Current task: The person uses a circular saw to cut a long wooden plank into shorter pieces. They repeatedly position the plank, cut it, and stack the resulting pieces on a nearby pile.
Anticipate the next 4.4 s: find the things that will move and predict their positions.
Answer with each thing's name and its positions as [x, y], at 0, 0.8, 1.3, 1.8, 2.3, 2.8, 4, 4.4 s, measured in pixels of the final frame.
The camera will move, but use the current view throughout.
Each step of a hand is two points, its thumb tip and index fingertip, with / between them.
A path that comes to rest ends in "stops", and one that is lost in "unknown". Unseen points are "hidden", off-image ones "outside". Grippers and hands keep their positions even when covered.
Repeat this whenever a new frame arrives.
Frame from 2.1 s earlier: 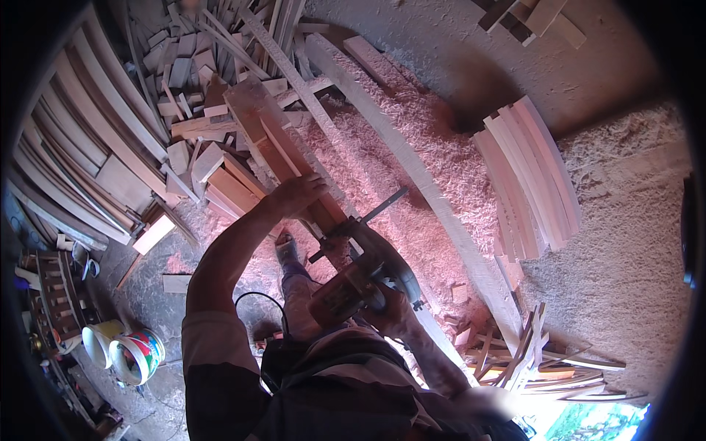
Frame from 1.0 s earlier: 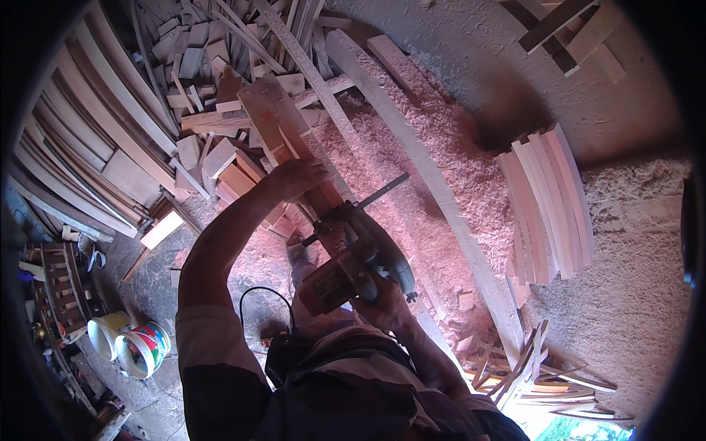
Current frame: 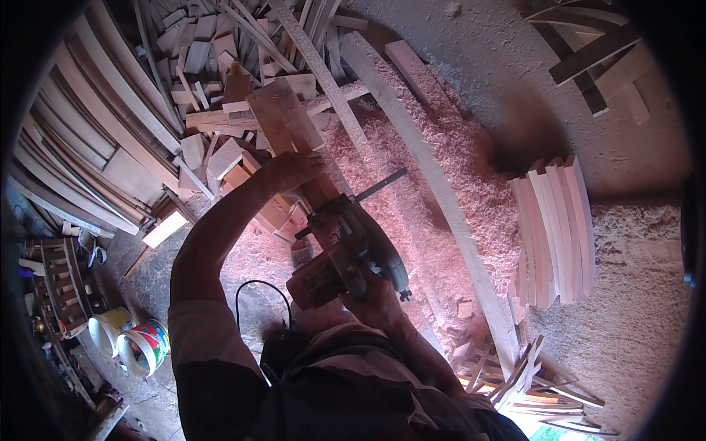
circular saw: [349, 252] [328, 219] [319, 199] [310, 183] [300, 167] [296, 156] [399, 213] [439, 315]
short reddish wooden plank: [317, 185] [282, 147] stops
left hand: [298, 189]/[324, 167] [276, 184]/[264, 178] [260, 228]/[275, 222] [250, 216]/[266, 207] [237, 199]/[257, 192] [231, 188]/[251, 179] [304, 209]/[313, 201] [323, 210]/[309, 203]
right hand: [342, 297]/[350, 258] [319, 259]/[329, 228] [307, 238]/[317, 208] [296, 220]/[306, 191] [280, 203]/[291, 176] [274, 187]/[281, 162] [374, 238]/[390, 209] [422, 340]/[434, 329]

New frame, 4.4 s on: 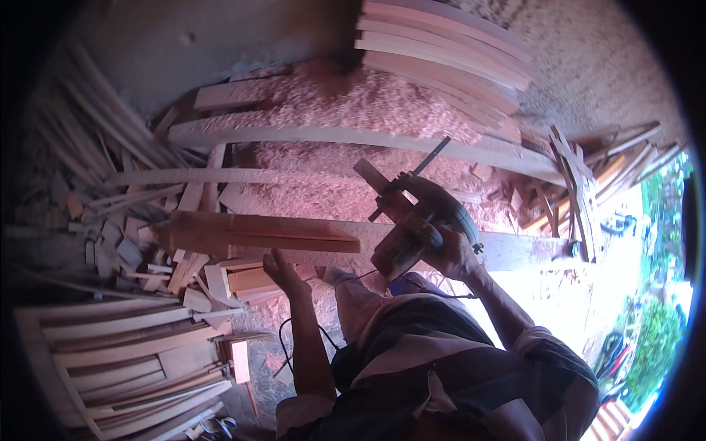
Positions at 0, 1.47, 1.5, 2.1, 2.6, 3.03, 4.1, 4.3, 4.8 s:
circular saw: [419, 223] [459, 246] [458, 243] [457, 242] [456, 243] [455, 242] [424, 270] [403, 280] [391, 274]
short reddish wooden plank: [293, 237] [314, 246] [316, 241] [317, 241] [311, 243] [299, 236] [289, 248] [289, 249] [283, 242]
left hand: [274, 249]/[269, 252] [334, 254]/[295, 238] [330, 261]/[298, 237] [328, 247]/[315, 247] [336, 245]/[305, 244] [325, 236]/[295, 247] [296, 268]/[271, 243] [318, 275]/[302, 237] [319, 261]/[305, 228]
right hand: [427, 255]/[429, 236] [454, 278]/[456, 254] [453, 277]/[456, 254] [456, 273]/[458, 251] [455, 273]/[457, 250] [456, 274]/[458, 251] [452, 297]/[441, 275] [430, 302]/[414, 281] [413, 298]/[396, 275]

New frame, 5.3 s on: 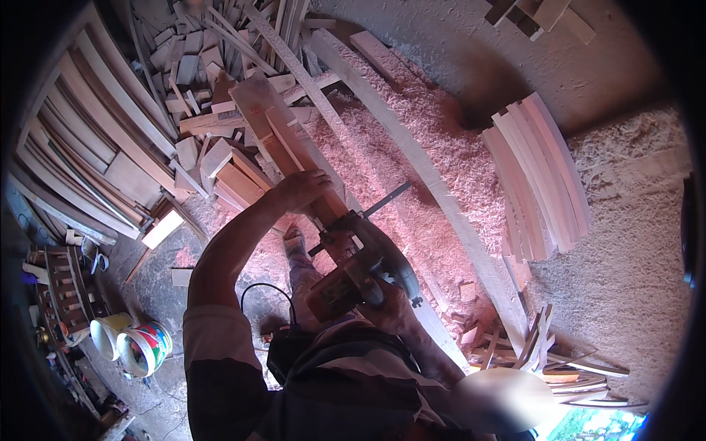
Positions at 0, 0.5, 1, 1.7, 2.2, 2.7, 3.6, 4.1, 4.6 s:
circular saw: [362, 266] [348, 246] [334, 224] [318, 197] [313, 191] [302, 176] [284, 147] [275, 139] [271, 133]
short reddish wooden plank: [309, 173] [308, 178] [302, 175] [297, 171] [296, 172] [293, 165] stops
left hand: [311, 211]/[332, 184] [301, 191]/[321, 172] [289, 178]/[310, 157] [282, 155]/[297, 139] [275, 163]/[297, 140] [269, 145]/[288, 126] [230, 169]/[238, 172] [227, 170]/[245, 168] [226, 166]/[240, 163]
right hand: [359, 307]/[363, 276] [347, 288]/[351, 256] [335, 267]/[338, 237] [315, 240]/[321, 209] [306, 229]/[313, 202] [295, 213]/[304, 186] [270, 177]/[281, 158] [262, 162]/[271, 141] [258, 153]/[271, 134]

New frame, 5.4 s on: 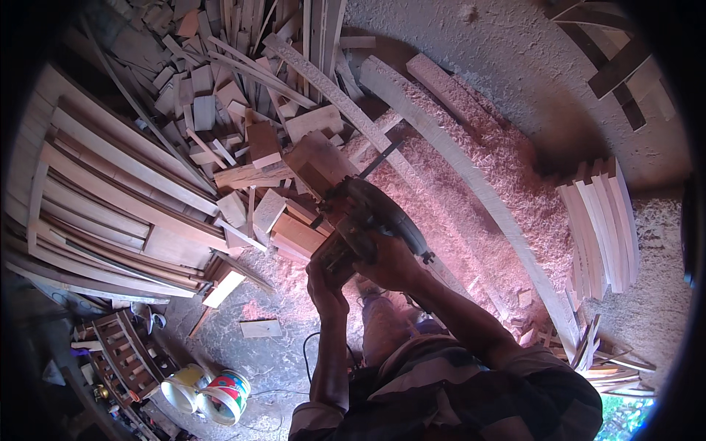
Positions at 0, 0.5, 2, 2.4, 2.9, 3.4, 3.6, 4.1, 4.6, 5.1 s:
circular saw: [362, 227] [326, 195] [514, 368] [508, 365] stops
black power cord: [309, 337] [309, 337] [309, 337] [403, 355] [463, 391] [467, 410] [458, 413] [453, 420] [444, 405] [435, 405]
left hand: [309, 264]/[323, 252] [272, 229]/[283, 214] [486, 346]/[485, 332] [390, 347]/[376, 327] [433, 375]/[436, 373] [448, 404]/[440, 391] [440, 414]/[433, 401] [437, 417]/[438, 407] [426, 401]/[423, 390] [421, 405]/[409, 393]
right hand: [356, 265]/[360, 235] [318, 224]/[316, 196] [504, 378]/[510, 373] [497, 378]/[506, 372] stops

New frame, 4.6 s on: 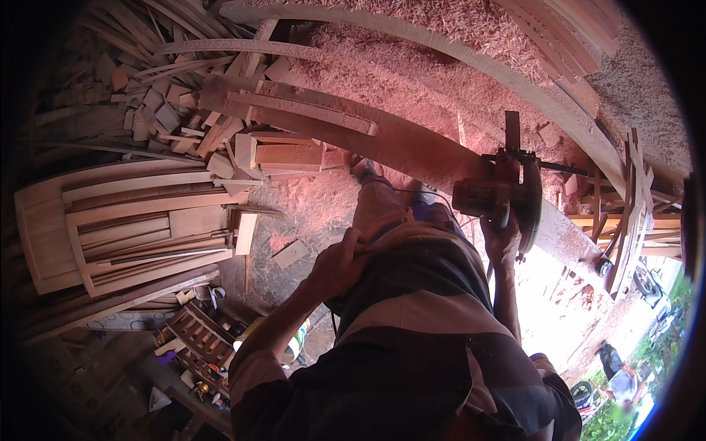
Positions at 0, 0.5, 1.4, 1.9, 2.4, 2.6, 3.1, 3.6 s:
black power cord: [362, 247] [359, 251] [363, 244] [341, 232] [355, 231] [364, 240] [316, 312] [330, 315]
left hand: [366, 252]/[364, 239] [364, 260]/[356, 249] [371, 256]/[376, 246] [344, 236]/[356, 222] [346, 233]/[349, 230] [355, 246]/[358, 234] [368, 269]/[373, 252] [370, 268]/[372, 255]

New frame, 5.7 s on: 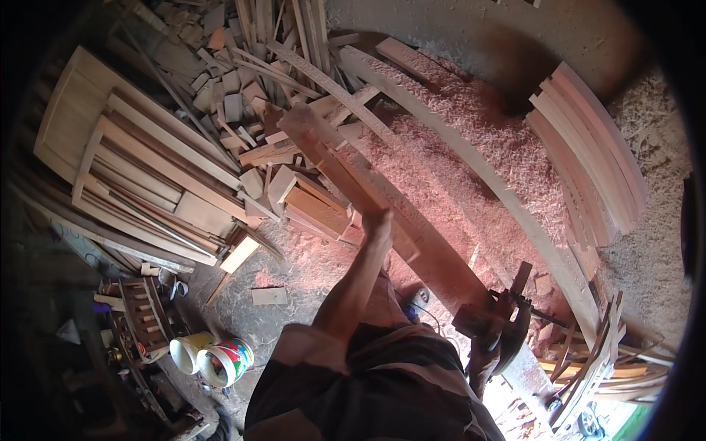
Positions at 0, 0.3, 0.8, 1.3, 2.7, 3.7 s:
short reddish wooden plank: [370, 201] [343, 244] [321, 202] [321, 202] hidden hidden
short pale wooden plank: hidden hidden hidden hidden [593, 163] [519, 151]
left hand: [390, 208]/[374, 200] [356, 253]/[351, 239] [347, 208]/[324, 202] [448, 251]/[416, 226] [567, 151]/[579, 127] [490, 190]/[480, 176]
right hand: [474, 339]/[490, 329] [474, 336]/[489, 327] [486, 332]/[499, 319] [476, 286]/[487, 270] [462, 336]/[478, 329] [463, 342]/[483, 332]

